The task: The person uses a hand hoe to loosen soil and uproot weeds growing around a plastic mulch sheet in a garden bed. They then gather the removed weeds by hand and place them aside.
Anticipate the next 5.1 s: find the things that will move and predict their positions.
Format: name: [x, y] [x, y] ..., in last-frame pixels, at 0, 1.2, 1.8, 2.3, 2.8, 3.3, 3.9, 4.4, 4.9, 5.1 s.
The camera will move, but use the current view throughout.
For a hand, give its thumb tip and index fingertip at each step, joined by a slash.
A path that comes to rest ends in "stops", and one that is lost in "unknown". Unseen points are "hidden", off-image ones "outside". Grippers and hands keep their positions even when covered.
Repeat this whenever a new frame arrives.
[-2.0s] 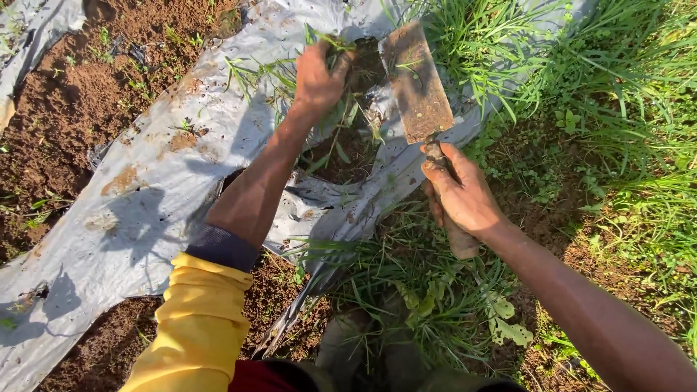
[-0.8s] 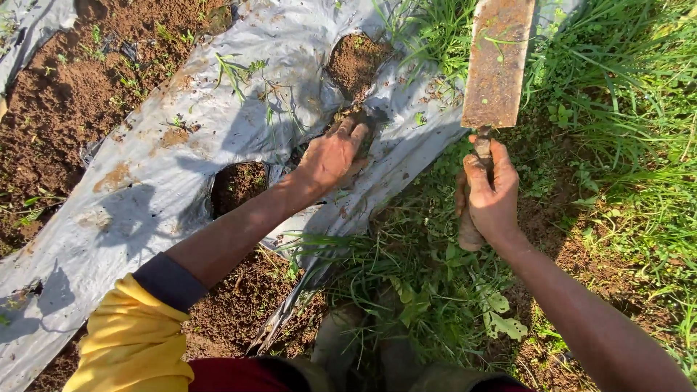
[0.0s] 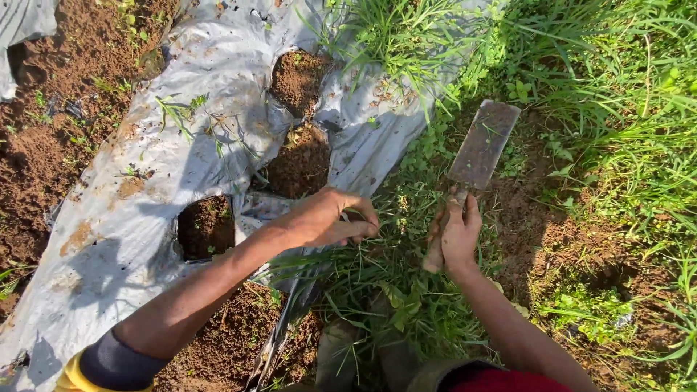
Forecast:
hand hoe with flat rectangular blade: [470, 174] [447, 194] [430, 197] [413, 202] [413, 201] [412, 203] [405, 203] [480, 197] [482, 187] [485, 185]
handful of uprooted weeds: [399, 212] [383, 221] stops
thin grass sprig: hidden [293, 132] [307, 164] [309, 188] [296, 164] [280, 134] [307, 194] [348, 320] stops
left hand: [368, 224]/[371, 219] [281, 146]/[280, 143] [302, 170]/[302, 171] [301, 194]/[291, 179] [269, 168]/[271, 167] [271, 140]/[267, 143] [301, 217]/[298, 212] [339, 221]/[336, 218] [336, 213]/[336, 186] [344, 208]/[348, 178]
right hand: [452, 199]/[450, 189] [415, 233]/[419, 216] [402, 244]/[405, 223] [389, 256]/[393, 234] [386, 259]/[389, 236] [384, 259]/[385, 240] [394, 246]/[396, 227] [454, 209]/[450, 208] [450, 201]/[484, 187] [422, 163]/[453, 139]

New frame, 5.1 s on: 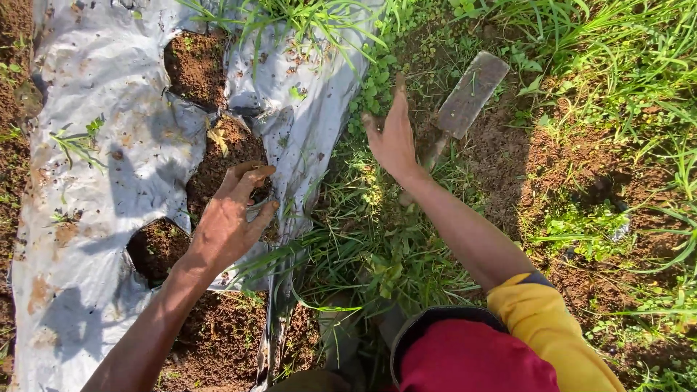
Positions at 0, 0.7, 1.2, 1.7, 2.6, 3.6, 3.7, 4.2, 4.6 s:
left hand: [277, 200]/[276, 165] [348, 102]/[340, 63] [347, 97]/[341, 61] [345, 99]/[341, 64] [345, 97]/[339, 62] [343, 95]/[340, 63] [344, 96]/[340, 63] [344, 93]/[341, 66] [341, 98]/[336, 84]
right hand: [371, 120]/[396, 83] [380, 62]/[400, 37] [369, 91]/[395, 81] [372, 118]/[378, 119] [412, 44]/[408, 7] [427, 28]/outside [425, 17]/outside [394, 81]/[406, 57] [381, 109]/[382, 90]

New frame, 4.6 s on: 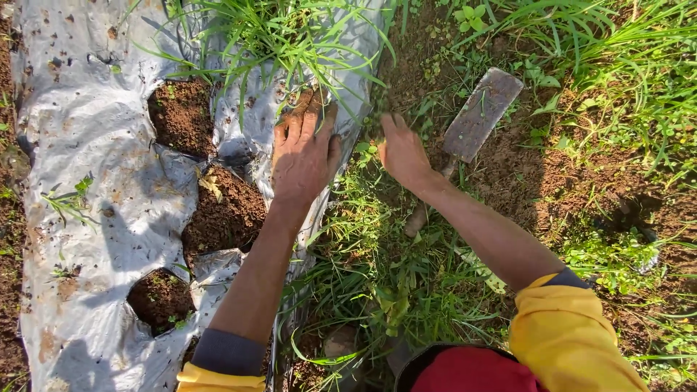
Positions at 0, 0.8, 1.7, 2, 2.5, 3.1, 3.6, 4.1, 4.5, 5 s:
left hand: [335, 137]/[330, 120] [338, 134]/[332, 115] [337, 134]/[333, 113] [336, 135]/[331, 114] [336, 132]/[332, 98] [337, 135]/[330, 99] [338, 136]/[331, 116] [336, 138]/[331, 119] [335, 139]/[330, 120] [332, 139]/[335, 110]
right hand: [382, 137]/[382, 117] [380, 144]/[386, 124] [357, 210]/[357, 193] [364, 163]/[365, 144] [386, 132]/[390, 112] [360, 163]/[360, 155] [348, 210]/[350, 181] [343, 250]/[339, 229] [360, 218]/[352, 203] [362, 221]/[357, 204]

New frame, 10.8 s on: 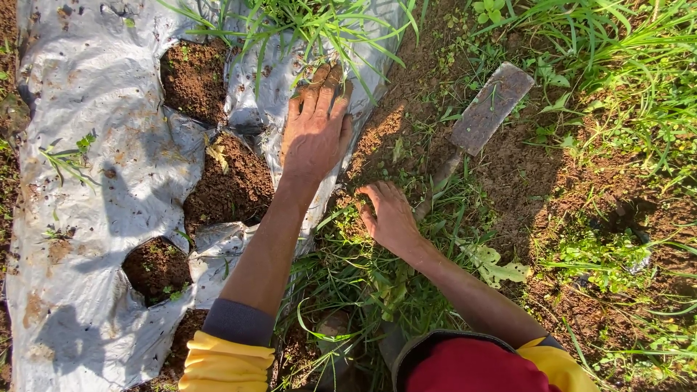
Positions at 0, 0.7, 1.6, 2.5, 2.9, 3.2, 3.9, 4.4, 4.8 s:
right hand: [366, 206]/[359, 192] [367, 206]/[359, 191] [438, 82]/[450, 33] [428, 95]/[418, 84] [447, 99]/[446, 70] [429, 117]/[430, 106] [454, 90]/[452, 74] [410, 99]/[419, 80] [406, 176]/[406, 163]

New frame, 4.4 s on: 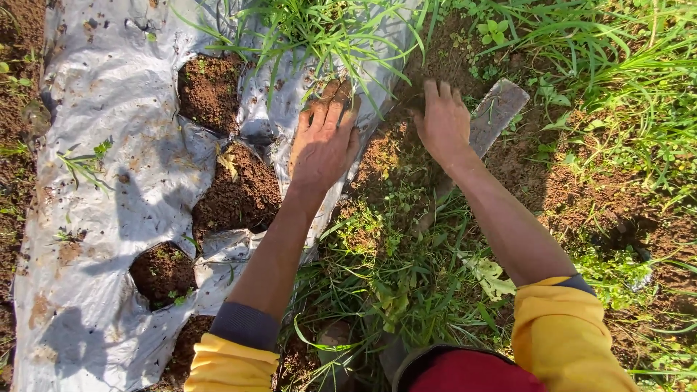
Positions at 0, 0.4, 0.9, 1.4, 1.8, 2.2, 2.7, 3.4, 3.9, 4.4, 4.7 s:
green weed sprig with narrow leaves: [85, 164] [85, 164] [85, 164] [85, 164] [85, 164] [85, 164] [36, 162] [126, 138] [131, 137] [130, 139] [116, 139]
left hand: [349, 139]/[353, 112] [354, 136]/[353, 115] [355, 139]/[353, 117] [308, 151]/[308, 127] [247, 67]/[217, 51] [195, 71]/[199, 71] [37, 170]/[22, 168] [137, 162]/[123, 157] [141, 161]/[129, 155] [136, 164]/[125, 156] [108, 162]/[95, 155]
right hand: [415, 119]/[423, 101] [409, 193]/[410, 181] [434, 183]/[445, 164] [436, 214]/[446, 188] [343, 194]/[329, 167] [260, 89]/[253, 78] [225, 132]/[213, 108] [229, 83]/[235, 72] [239, 30]/[254, 45] [242, 89]/[244, 88] [221, 115]/[219, 111]

